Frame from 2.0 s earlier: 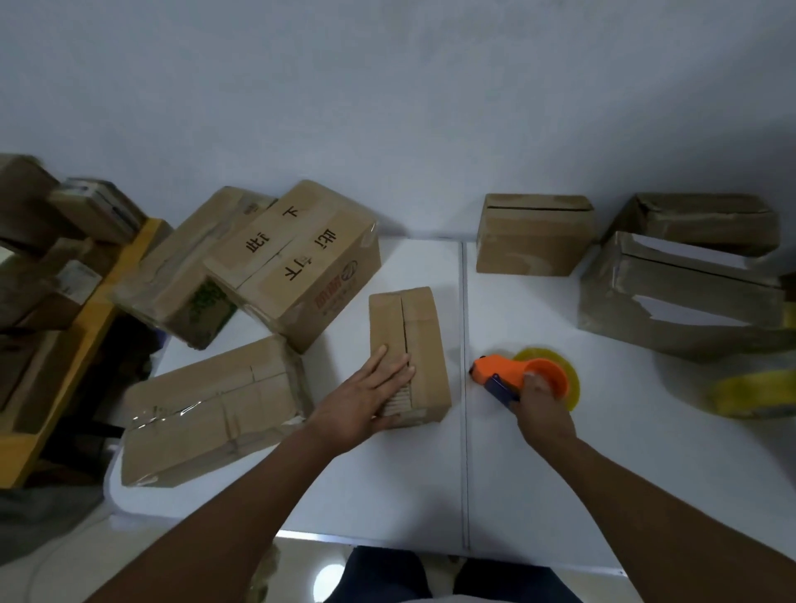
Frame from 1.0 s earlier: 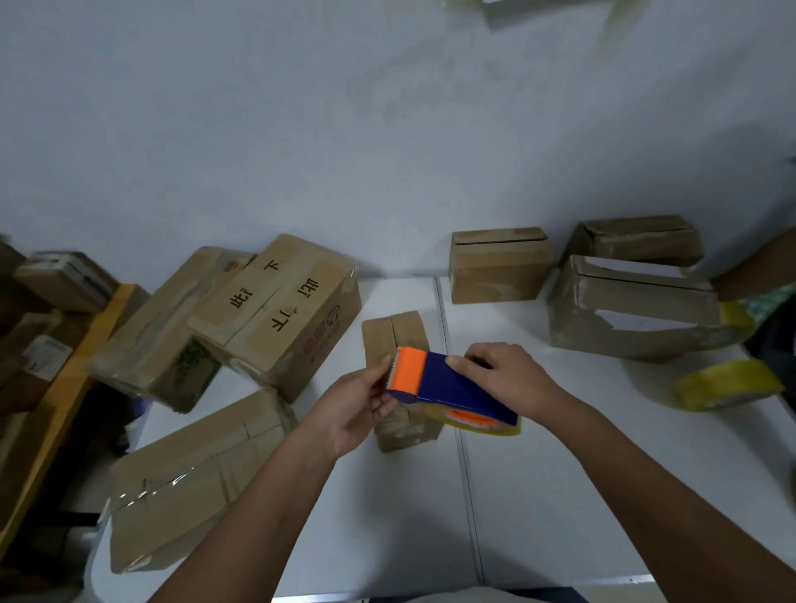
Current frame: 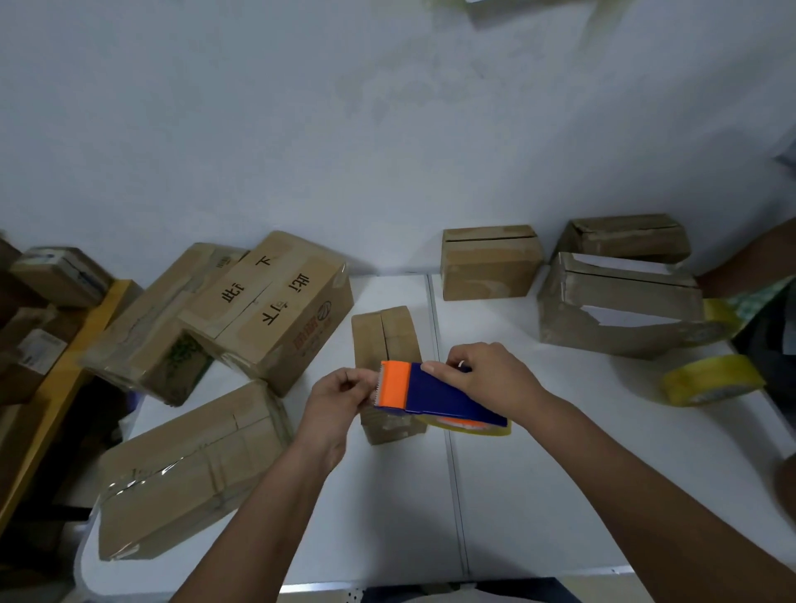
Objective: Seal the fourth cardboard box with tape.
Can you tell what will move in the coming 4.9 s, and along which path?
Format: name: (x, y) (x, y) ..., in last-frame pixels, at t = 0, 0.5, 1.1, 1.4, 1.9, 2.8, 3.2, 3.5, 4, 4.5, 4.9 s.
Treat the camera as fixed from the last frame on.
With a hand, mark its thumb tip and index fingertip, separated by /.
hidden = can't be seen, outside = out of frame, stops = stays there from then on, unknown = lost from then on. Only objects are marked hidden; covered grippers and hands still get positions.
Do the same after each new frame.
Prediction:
orange and blue tape dispenser: (442, 395) (497, 397) (490, 399) (488, 397) (483, 401) (475, 410) (486, 407) (503, 409) (479, 408) (510, 384) (494, 395)
left hand: (367, 376)/(376, 380) (325, 397)/(327, 398) (359, 408)/(340, 414) (368, 407)/(343, 416) (356, 407)/(347, 418) (414, 389)/(415, 358) (414, 395)/(412, 359) stops
right hand: (426, 363)/(438, 363) (465, 359)/(493, 375) (463, 371)/(494, 381) (458, 370)/(491, 380) (457, 374)/(487, 387) (450, 378)/(479, 395) (467, 382)/(495, 397) (482, 382)/(509, 399) (474, 400)/(491, 394) (509, 382)/(527, 376) (437, 425)/(428, 400)

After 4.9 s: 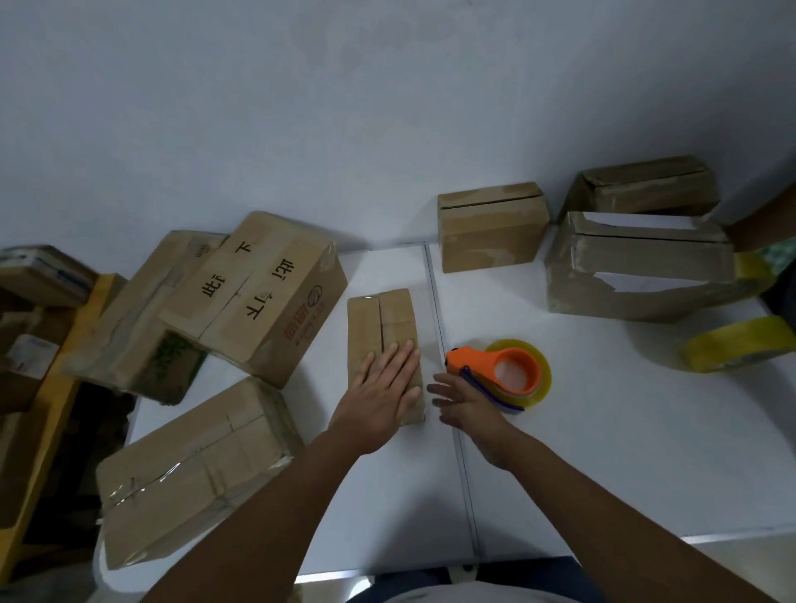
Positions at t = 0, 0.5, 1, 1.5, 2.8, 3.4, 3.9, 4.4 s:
left hand: (415, 387)/(414, 348) (410, 390)/(415, 361) (417, 431)/(419, 367) (414, 412)/(409, 361) (383, 345)/(399, 342) (333, 413)/(348, 421) (338, 407)/(342, 408) (343, 414)/(352, 405)
right hand: (441, 413)/(430, 386) (444, 401)/(443, 408) (442, 396)/(447, 409) (428, 383)/(424, 394) (382, 410)/(384, 362) stops

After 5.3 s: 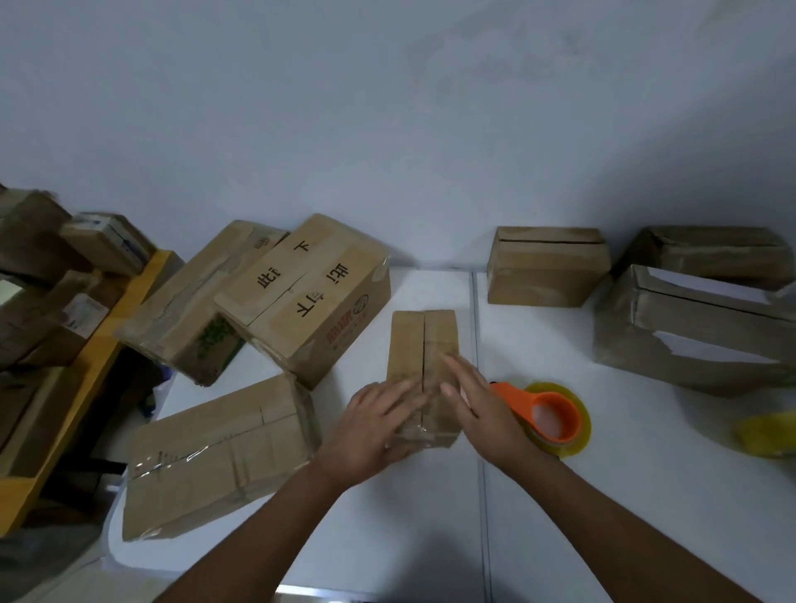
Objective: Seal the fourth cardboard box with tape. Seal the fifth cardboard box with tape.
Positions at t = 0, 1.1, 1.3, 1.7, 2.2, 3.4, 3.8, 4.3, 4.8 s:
orange and blue tape dispenser: (545, 416) (545, 416) (545, 416) (545, 416) (545, 416) (537, 407) (497, 374) (468, 406) (465, 409)
small narrow cardboard box with printed label: (423, 377) (427, 279) stops
small plain brown cardboard box: (547, 266) (520, 286) (524, 285) (573, 256) (439, 410) (425, 460) (452, 439) (450, 450) (450, 450)
left hand: (422, 444)/(426, 387) (473, 322)/(485, 307) (478, 322)/(490, 303) (523, 252)/(505, 211) (387, 354)/(372, 329) (415, 480)/(415, 427) (445, 452)/(446, 405) (404, 419)/(418, 395) (385, 381)/(403, 401)
right hand: (443, 383)/(440, 351) (547, 273)/(573, 284) (549, 284)/(561, 286) (601, 274)/(613, 264) (481, 386)/(484, 385) (525, 424)/(537, 421) (513, 341)/(512, 366) (462, 368)/(472, 382) (450, 380)/(465, 379)

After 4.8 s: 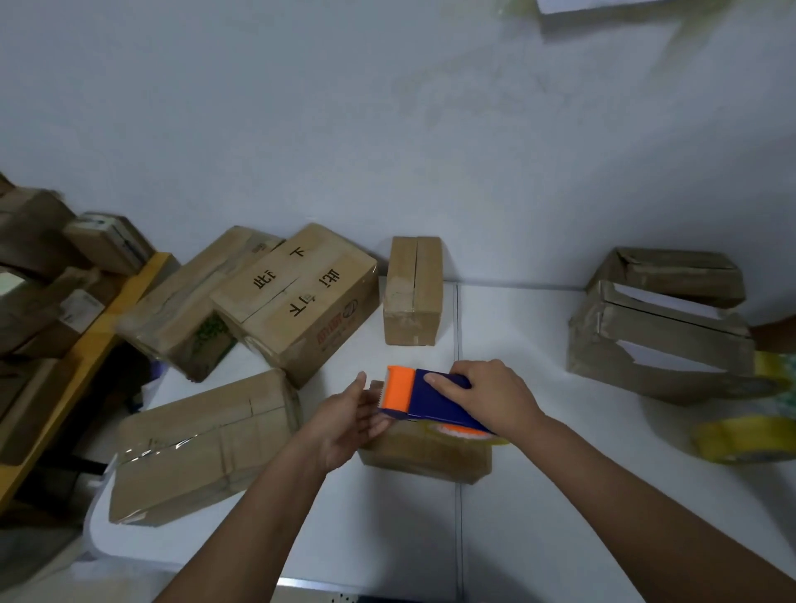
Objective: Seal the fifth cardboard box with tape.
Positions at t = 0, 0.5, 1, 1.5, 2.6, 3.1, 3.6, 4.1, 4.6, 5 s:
orange and blue tape dispenser: (442, 403) (438, 405) (448, 407) (467, 410) (443, 413) (441, 412) (453, 416) (533, 423) (529, 435) (475, 442)
small plain brown cardboard box: (425, 439) (425, 439) (425, 439) (425, 439) (425, 439) (427, 436) (431, 440) (439, 431) (442, 432) (390, 425)
left hand: (369, 376)/(385, 395) (381, 386)/(388, 391) (383, 396)/(400, 401) (344, 387)/(352, 389) (362, 419)/(372, 421) (365, 423)/(379, 404) (406, 458)/(402, 376) (406, 457)/(403, 377) (448, 476)/(444, 389) (419, 475)/(429, 387)
right hand: (428, 373)/(442, 376) (424, 375)/(440, 373) (431, 378)/(448, 379) (439, 378)/(467, 385) (420, 385)/(452, 382) (418, 385)/(448, 379) (426, 386)/(452, 383) (494, 393)/(539, 406) (509, 408)/(532, 420) (461, 417)/(479, 429)

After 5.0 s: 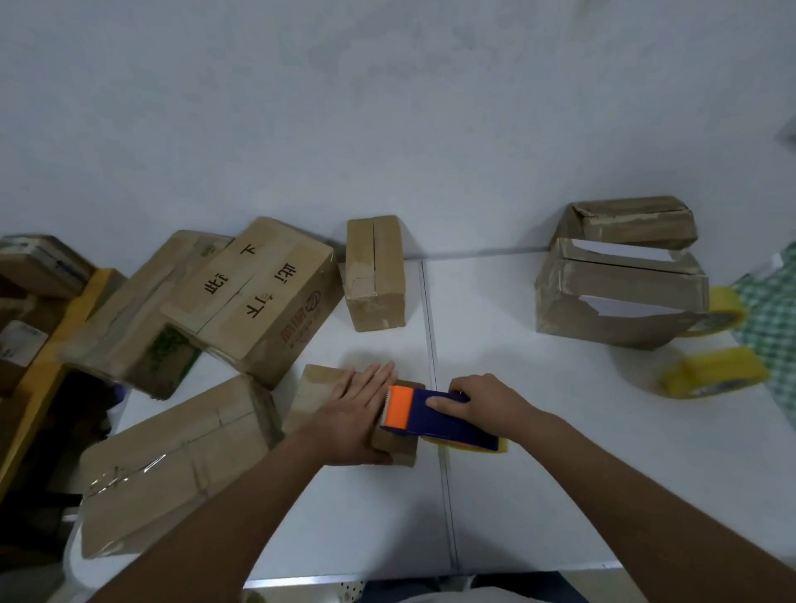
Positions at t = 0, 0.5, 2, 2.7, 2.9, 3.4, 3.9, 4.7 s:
orange and blue tape dispenser: (444, 418) (494, 431) (495, 413) (504, 411) (504, 411) (501, 405) (513, 397) (506, 393)
small plain brown cardboard box: (353, 415) (358, 413) (356, 412) (402, 364) (400, 366) (404, 372) stops
left hand: (393, 458)/(393, 370) (401, 458)/(394, 372) (402, 460)/(401, 376) (369, 420)/(416, 375) (368, 421)/(417, 377) (408, 430)/(415, 389) (403, 433)/(416, 390) (443, 349)/(447, 363)
right hand: (426, 396)/(447, 404) (478, 410)/(498, 420) (491, 392)/(519, 408) (421, 442)/(392, 438) (420, 435)/(411, 433) (489, 417)/(500, 404) (512, 410)/(517, 409) (509, 358)/(517, 365)

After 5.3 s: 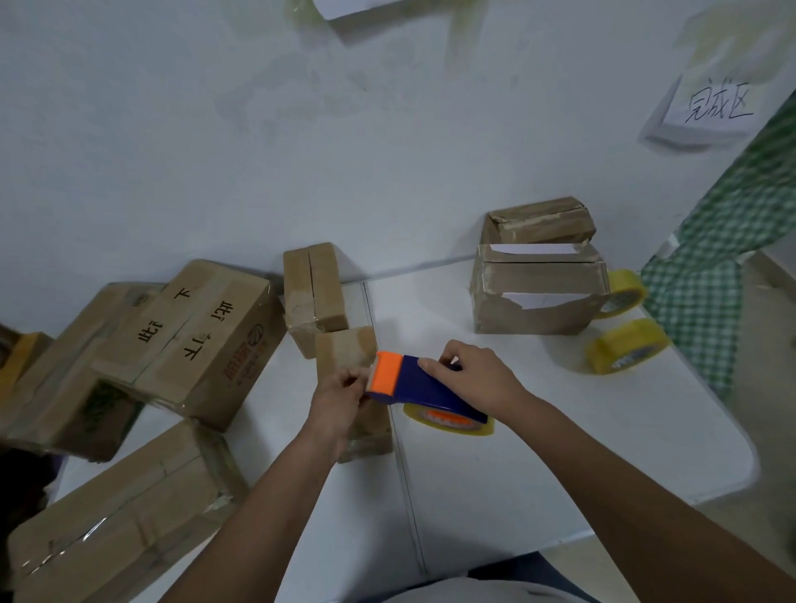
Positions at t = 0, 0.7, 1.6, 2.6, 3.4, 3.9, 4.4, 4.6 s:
orange and blue tape dispenser: (430, 392) (452, 413) (453, 417) (442, 419) (435, 419) (442, 424) (456, 424) (467, 421)
left hand: (366, 371)/(375, 377) (298, 407)/(304, 415) (312, 431)/(310, 441) (292, 437)/(313, 445) (346, 460)/(359, 422) (384, 401)/(387, 368) stops
right hand: (420, 357)/(437, 363) (433, 379)/(452, 383) (428, 389)/(456, 396) (421, 394)/(450, 395) (415, 394)/(442, 394) (423, 396)/(451, 407) (440, 401)/(469, 412) (449, 400)/(478, 409)

